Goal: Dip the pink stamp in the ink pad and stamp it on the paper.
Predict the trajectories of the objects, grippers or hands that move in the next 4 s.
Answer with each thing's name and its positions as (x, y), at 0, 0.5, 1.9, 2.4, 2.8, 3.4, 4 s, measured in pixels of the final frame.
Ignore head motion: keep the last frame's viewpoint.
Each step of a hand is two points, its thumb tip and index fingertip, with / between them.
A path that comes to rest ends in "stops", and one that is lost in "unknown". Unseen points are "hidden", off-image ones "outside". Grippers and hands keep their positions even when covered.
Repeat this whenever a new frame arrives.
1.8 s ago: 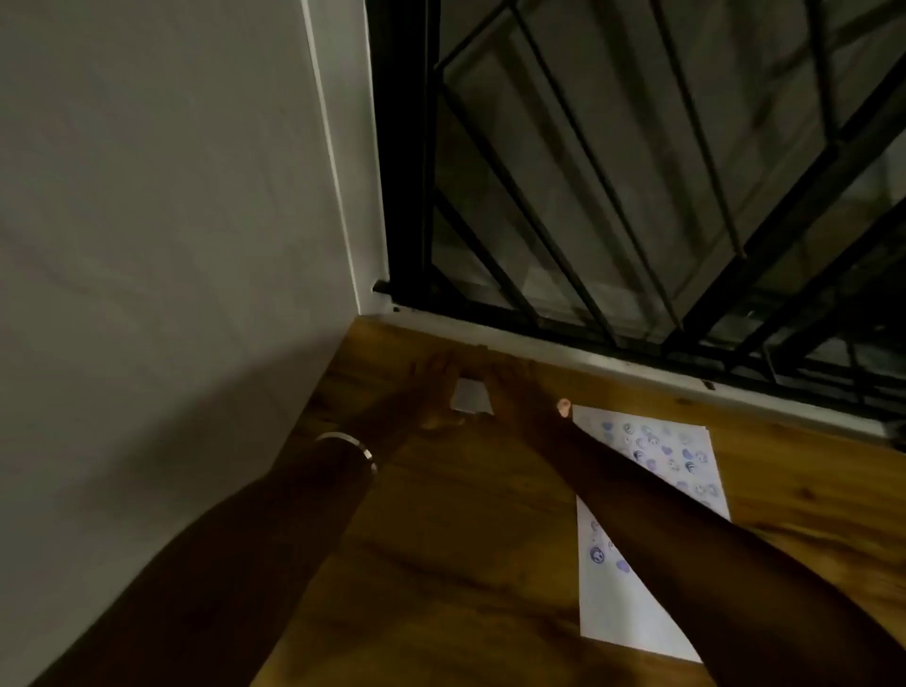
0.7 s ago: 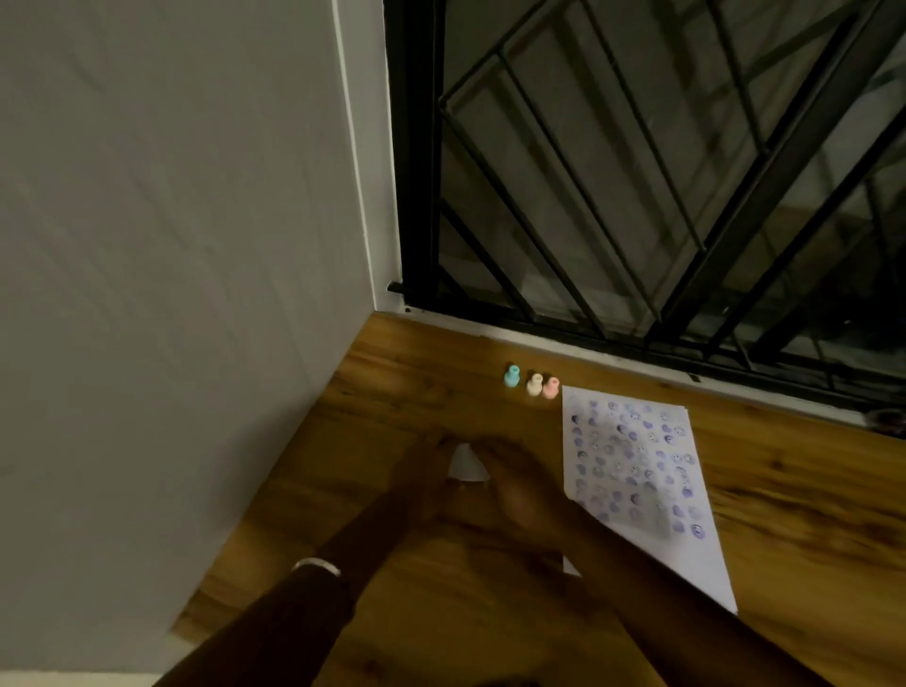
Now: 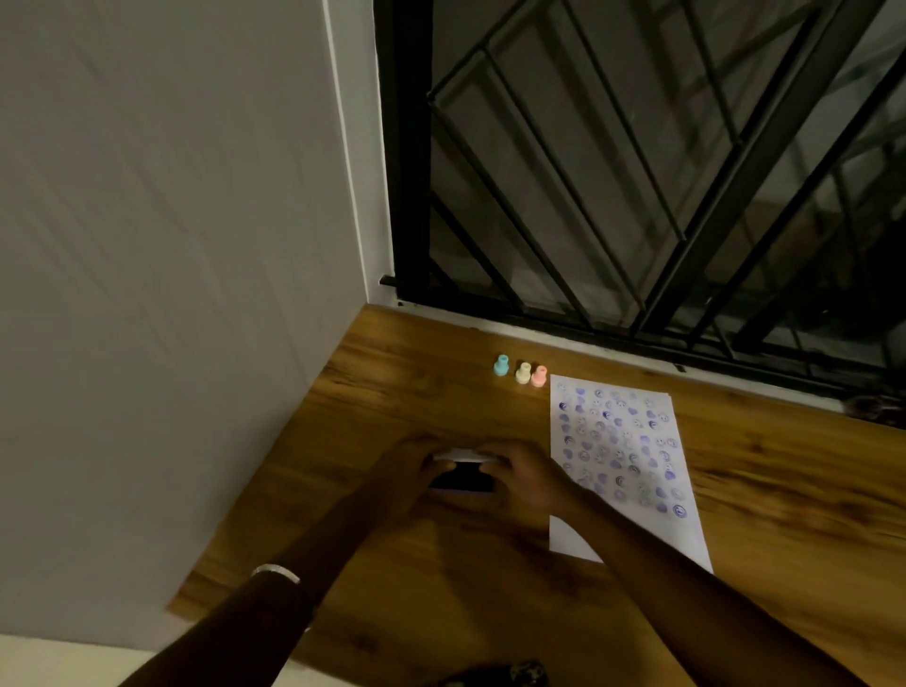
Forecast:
white ink pad lid: (464, 456) (463, 430) stops
pink stamp: (539, 375) (539, 375) (540, 378) (510, 420) (465, 447) (458, 468) (460, 466)
left hand: (450, 458)/(450, 444) (434, 431)/(434, 432) (472, 392)/(476, 394) (498, 435)/(487, 415) (469, 448)/(471, 460) (433, 463)/(423, 467) (439, 467)/(427, 472)
right hand: (484, 465)/(473, 450) (490, 435)/(489, 432) (541, 379)/(541, 370) (510, 416)/(508, 429) (456, 444)/(458, 448) (454, 464)/(455, 466) (457, 463)/(457, 463)

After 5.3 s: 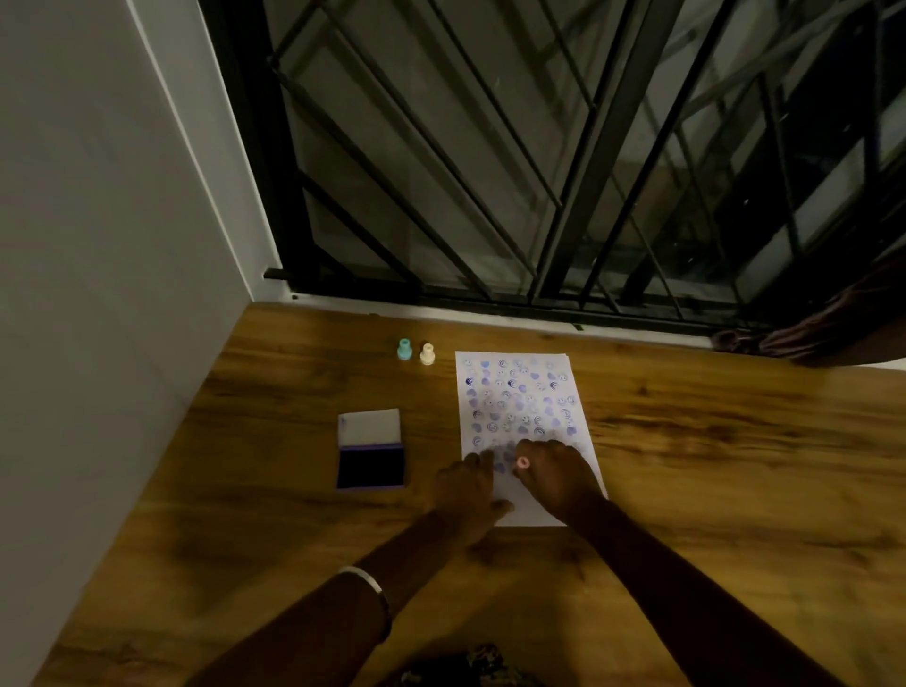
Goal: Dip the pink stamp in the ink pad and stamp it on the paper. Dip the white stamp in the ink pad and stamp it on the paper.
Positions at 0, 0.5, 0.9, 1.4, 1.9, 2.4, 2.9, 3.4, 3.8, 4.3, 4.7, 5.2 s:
pink stamp: (522, 463) (522, 462) (484, 444) (428, 451) (437, 418) (445, 390) (451, 366) (445, 356) stops
white stamp: (428, 353) (428, 353) (428, 353) (428, 353) (428, 353) (428, 353) (428, 353) (428, 353) (424, 354) (395, 388) (382, 419) (370, 440)
left hand: (515, 499)/(489, 444) (513, 499)/(491, 444) (453, 437)/(461, 447) (412, 408)/(423, 423) (402, 396)/(427, 413) (409, 376)/(424, 394) (409, 374)/(412, 380) (410, 372)/(411, 374) (399, 372)/(402, 372) (390, 392)/(388, 386) (368, 428)/(368, 420) (374, 451)/(370, 442)
right hand: (517, 453)/(519, 459) (511, 461)/(511, 453) (479, 433)/(482, 444) (427, 452)/(421, 451) (423, 440)/(417, 426) (427, 423)/(416, 418) (445, 361)/(446, 364) (435, 360)/(438, 351) (423, 354)/(426, 341) (394, 388)/(399, 390) (370, 422)/(368, 421) (360, 440)/(357, 446)

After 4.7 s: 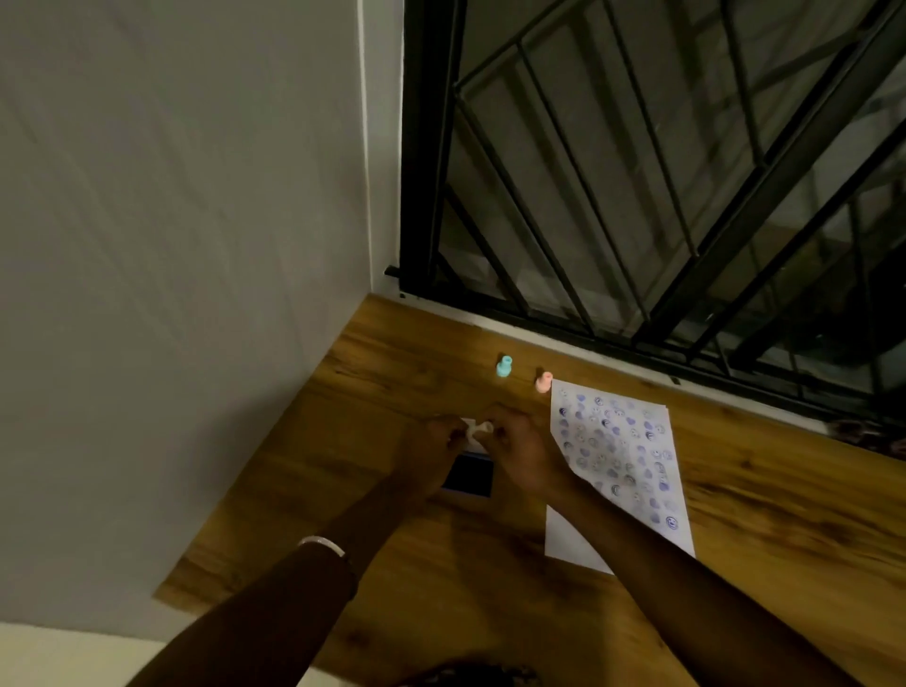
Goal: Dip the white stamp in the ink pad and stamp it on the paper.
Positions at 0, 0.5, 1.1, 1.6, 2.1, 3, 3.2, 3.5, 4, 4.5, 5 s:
white stamp: (483, 429) (469, 447) (475, 464) (467, 469) (478, 462) (641, 513) (640, 516) (634, 517) (634, 515) (615, 491) (541, 462)
left hand: (470, 435)/(469, 427) (473, 458)/(468, 448) (433, 439)/(432, 431) (442, 442)/(435, 452) (435, 423)/(434, 427) (618, 557)/(601, 492) (618, 555)/(601, 491) (617, 556)/(600, 493) (618, 555)/(600, 491) (588, 491)/(584, 470) (537, 428)/(552, 447)
right hand: (477, 430)/(474, 429) (465, 445)/(461, 449) (476, 461)/(474, 463) (466, 467)/(462, 459) (477, 460)/(474, 461) (635, 506)/(639, 507) (632, 508)/(637, 512) (626, 510)/(630, 507) (624, 515)/(628, 506) (611, 486)/(612, 491) (544, 464)/(535, 461)

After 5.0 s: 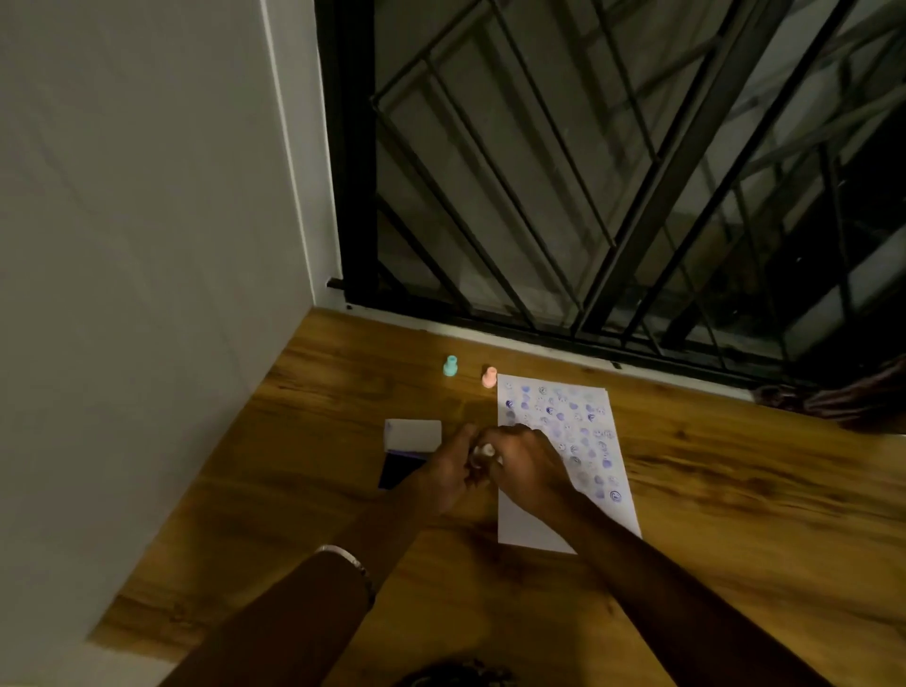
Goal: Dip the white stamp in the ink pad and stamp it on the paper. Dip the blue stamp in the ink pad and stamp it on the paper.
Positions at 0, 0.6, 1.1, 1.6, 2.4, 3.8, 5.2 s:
white stamp: (486, 452) (479, 433) (473, 419) (474, 376) stops
blue stamp: (450, 365) (450, 365) (450, 365) (450, 365) (444, 359) (417, 474) (598, 496)
left hand: (479, 419)/(496, 436) (467, 395)/(471, 408) (468, 373)/(473, 394) (442, 360)/(436, 356) (454, 358)/(448, 358) (390, 437)/(387, 436) (568, 537)/(548, 469)
right hand: (487, 453)/(479, 452) (462, 440)/(455, 432) (466, 420)/(460, 409) (471, 369)/(470, 363) (457, 360)/(460, 355) (419, 461)/(415, 454) (600, 496)/(594, 488)

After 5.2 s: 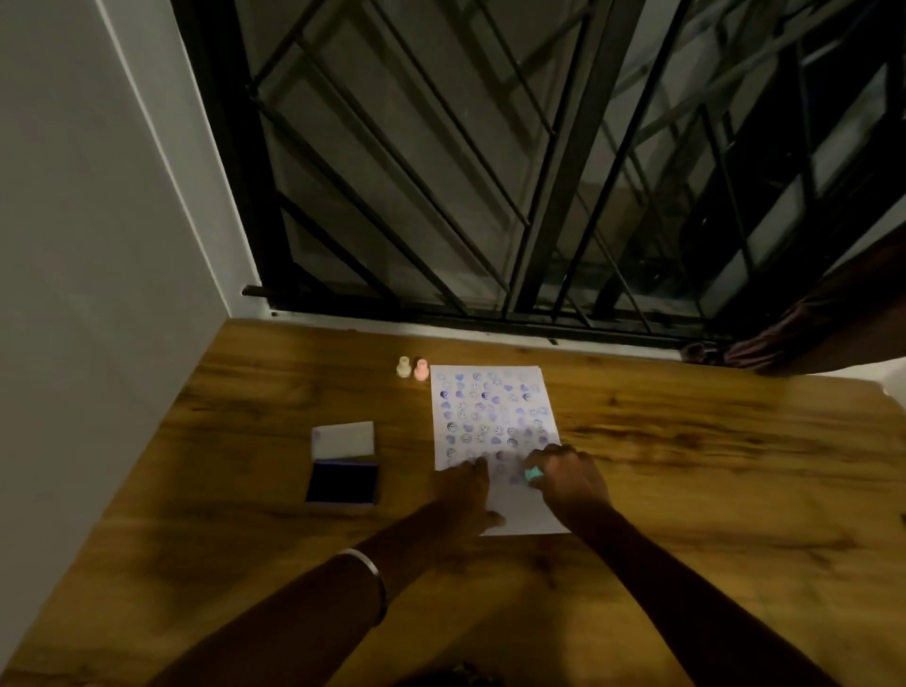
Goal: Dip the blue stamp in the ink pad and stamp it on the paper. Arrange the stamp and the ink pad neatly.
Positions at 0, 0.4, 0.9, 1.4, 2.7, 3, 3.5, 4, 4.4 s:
blue stamp: (532, 475) (527, 479) (527, 472) (459, 442) (382, 396) (371, 371) (377, 368) stops
left hand: (506, 519)/(484, 454) (506, 517)/(484, 451) (505, 517)/(484, 452) (434, 432)/(446, 446) (337, 392)/(337, 395) (312, 391)/(311, 385) (321, 402)/(323, 401) (316, 415)/(314, 411) (311, 427)/(308, 428)
right hand: (534, 473)/(529, 467) (534, 475)/(530, 464) (536, 473)/(523, 464) (463, 450)/(453, 436) (380, 403)/(378, 392) (374, 372)/(368, 364) (378, 363)/(373, 354) (361, 423)/(357, 407) (369, 431)/(373, 421)

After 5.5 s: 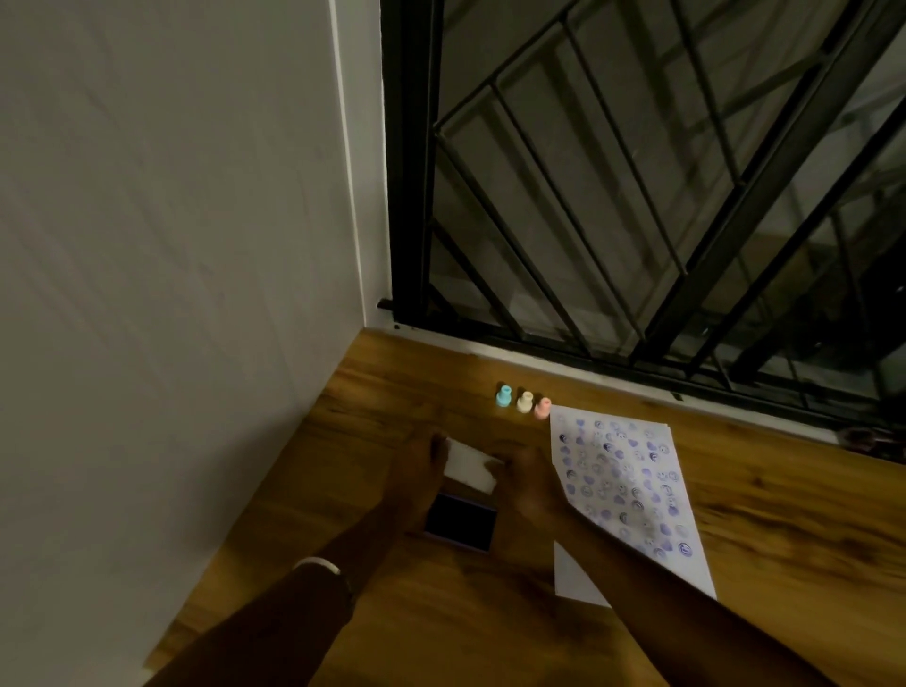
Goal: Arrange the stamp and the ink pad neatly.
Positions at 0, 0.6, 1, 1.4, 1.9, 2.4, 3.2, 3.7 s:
white ink pad lid: (470, 466) (460, 511) (454, 520) (458, 528) (459, 535) (460, 532) (461, 422) (466, 390)
left hand: (446, 438)/(446, 438) (431, 526)/(434, 505) (426, 536)/(438, 507) (454, 543)/(453, 488) (450, 549)/(449, 495) (442, 560)/(448, 520) (458, 463)/(457, 427) (473, 452)/(458, 394)
right hand: (488, 461)/(480, 455) (481, 535)/(479, 523) (472, 553)/(465, 526) (466, 558)/(478, 549) (466, 559)/(464, 520) (473, 567)/(466, 529) (475, 468)/(473, 431) (469, 450)/(478, 404)

